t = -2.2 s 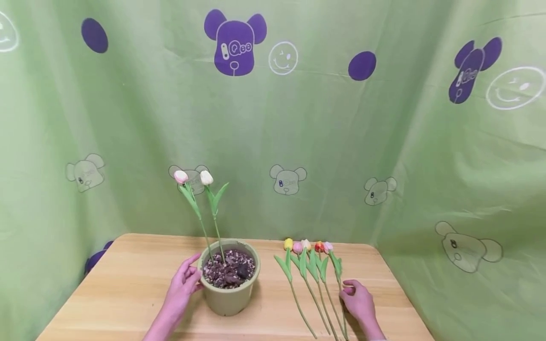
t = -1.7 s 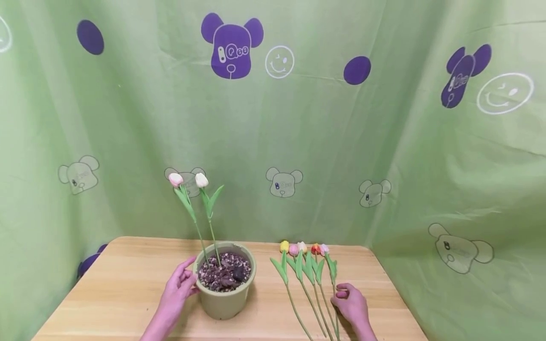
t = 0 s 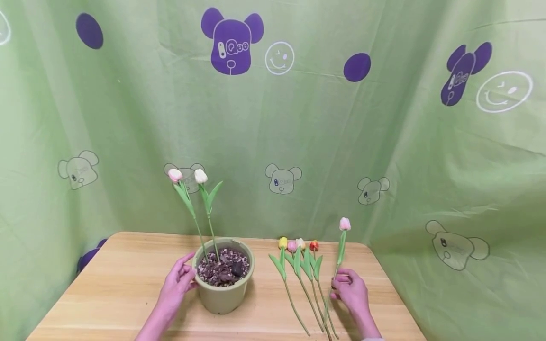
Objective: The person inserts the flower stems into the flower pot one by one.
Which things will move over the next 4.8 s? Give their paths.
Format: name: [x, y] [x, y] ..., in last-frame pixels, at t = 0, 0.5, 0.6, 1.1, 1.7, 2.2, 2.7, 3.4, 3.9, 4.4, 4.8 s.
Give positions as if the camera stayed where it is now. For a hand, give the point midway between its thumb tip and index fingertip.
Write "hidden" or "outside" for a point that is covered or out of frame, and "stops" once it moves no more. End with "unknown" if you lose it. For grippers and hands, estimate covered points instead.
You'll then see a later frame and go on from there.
pale pink tulip: [337, 270] [329, 260] [327, 257] [306, 243] [281, 227] [268, 219] [264, 217] [259, 215] stops
right hand: [347, 274] [338, 266] [334, 263] [313, 250] [288, 234] [275, 225] [271, 221] [266, 220] stops

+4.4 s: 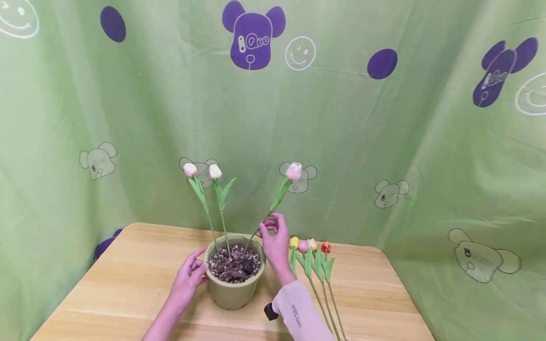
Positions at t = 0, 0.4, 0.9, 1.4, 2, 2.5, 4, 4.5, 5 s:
pale pink tulip: [269, 214] [269, 214] [265, 216] [260, 214] [254, 212] [253, 212] [248, 216] stops
right hand: [276, 219] [275, 220] [272, 222] [266, 223] [263, 225] [261, 228] [258, 233] stops

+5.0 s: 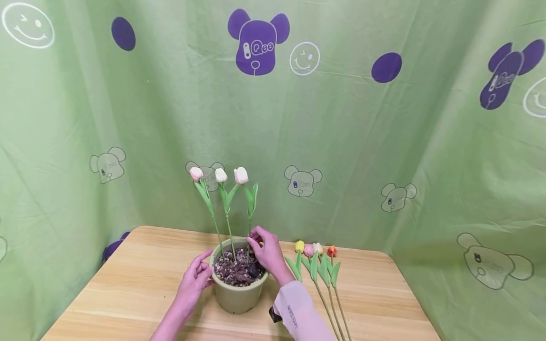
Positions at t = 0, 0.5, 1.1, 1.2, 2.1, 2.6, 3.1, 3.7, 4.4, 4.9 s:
pale pink tulip: [251, 220] [248, 220] [247, 220] [249, 220] [239, 220] stops
right hand: [261, 238] [261, 239] [260, 239] [260, 239] [263, 236] [262, 236] [287, 241] [343, 264] [354, 293] [349, 298]

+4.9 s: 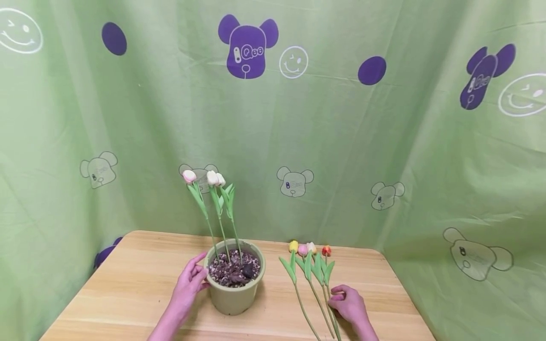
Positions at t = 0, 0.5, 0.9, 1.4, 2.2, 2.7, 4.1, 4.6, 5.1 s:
red and yellow tulip: [328, 285] [327, 286] [330, 285] [335, 283] [340, 258] [319, 233] [284, 223] [277, 225] [281, 221]
right hand: [343, 295] [345, 295] [345, 298] [348, 293] [349, 267] [326, 242] [288, 232] stops

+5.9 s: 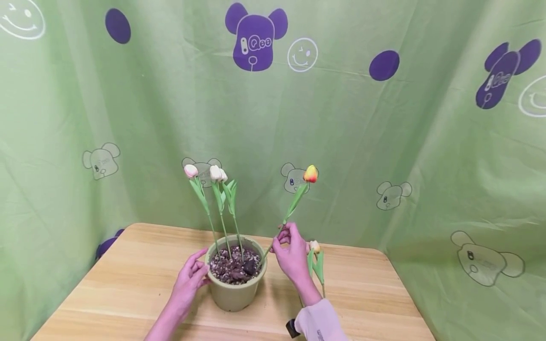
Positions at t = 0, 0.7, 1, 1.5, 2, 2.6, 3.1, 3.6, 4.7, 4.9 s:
red and yellow tulip: [283, 224] [281, 221] [269, 218] [242, 219] [222, 221] [207, 226] [207, 228] [206, 234] stops
right hand: [289, 234] [286, 231] [273, 227] [248, 229] [233, 232] [223, 237] [224, 240] [223, 248] stops

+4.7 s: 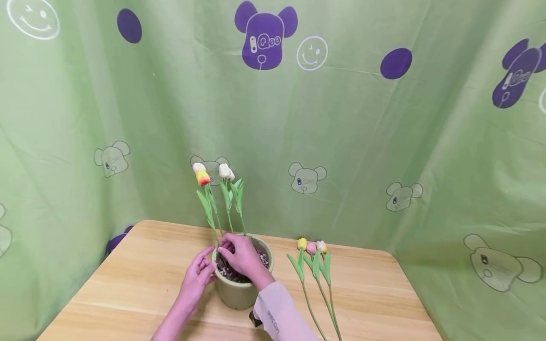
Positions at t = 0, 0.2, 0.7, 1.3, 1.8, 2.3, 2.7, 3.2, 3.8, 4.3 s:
cream tulip: [329, 284] [329, 284] [329, 284] [329, 284] [329, 284] [333, 286] [335, 288] [346, 286] [353, 279] [351, 271]
right hand: [233, 247] [233, 246] [235, 243] [293, 234] [348, 270] [344, 287] [345, 290] [355, 289] [362, 279] [358, 273]

